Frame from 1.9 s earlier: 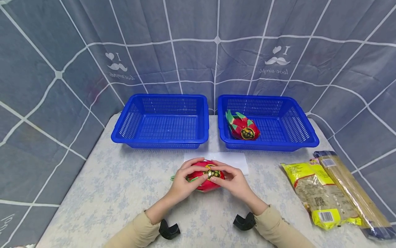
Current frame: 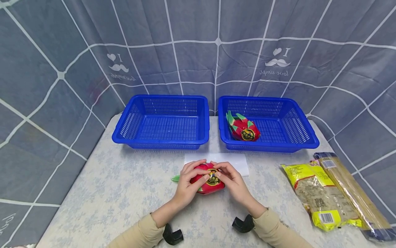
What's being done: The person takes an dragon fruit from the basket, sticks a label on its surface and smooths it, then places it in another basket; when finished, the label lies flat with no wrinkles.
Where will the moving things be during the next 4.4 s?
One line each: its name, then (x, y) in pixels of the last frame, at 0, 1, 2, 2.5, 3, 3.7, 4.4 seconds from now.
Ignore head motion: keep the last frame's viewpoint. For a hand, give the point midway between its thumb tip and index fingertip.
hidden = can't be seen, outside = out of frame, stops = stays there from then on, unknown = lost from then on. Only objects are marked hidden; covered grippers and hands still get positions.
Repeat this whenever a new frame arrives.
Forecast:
left hand: (206, 176) (212, 181) (213, 182) (206, 176) (203, 172) (204, 173) (208, 178)
right hand: (214, 171) (218, 167) (213, 169) (210, 172) (211, 170) (206, 177) (209, 182)

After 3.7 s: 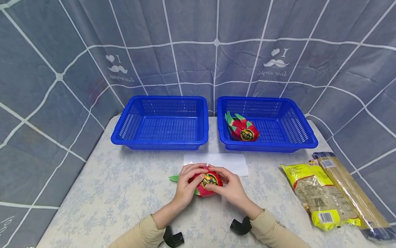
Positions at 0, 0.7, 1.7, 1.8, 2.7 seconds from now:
red dragon fruit with round label: (205, 181) (206, 181) (208, 182) (212, 180) (273, 118)
left hand: (204, 174) (208, 178) (207, 174) (206, 169) (225, 145)
right hand: (205, 177) (209, 182) (212, 179) (218, 176) (277, 118)

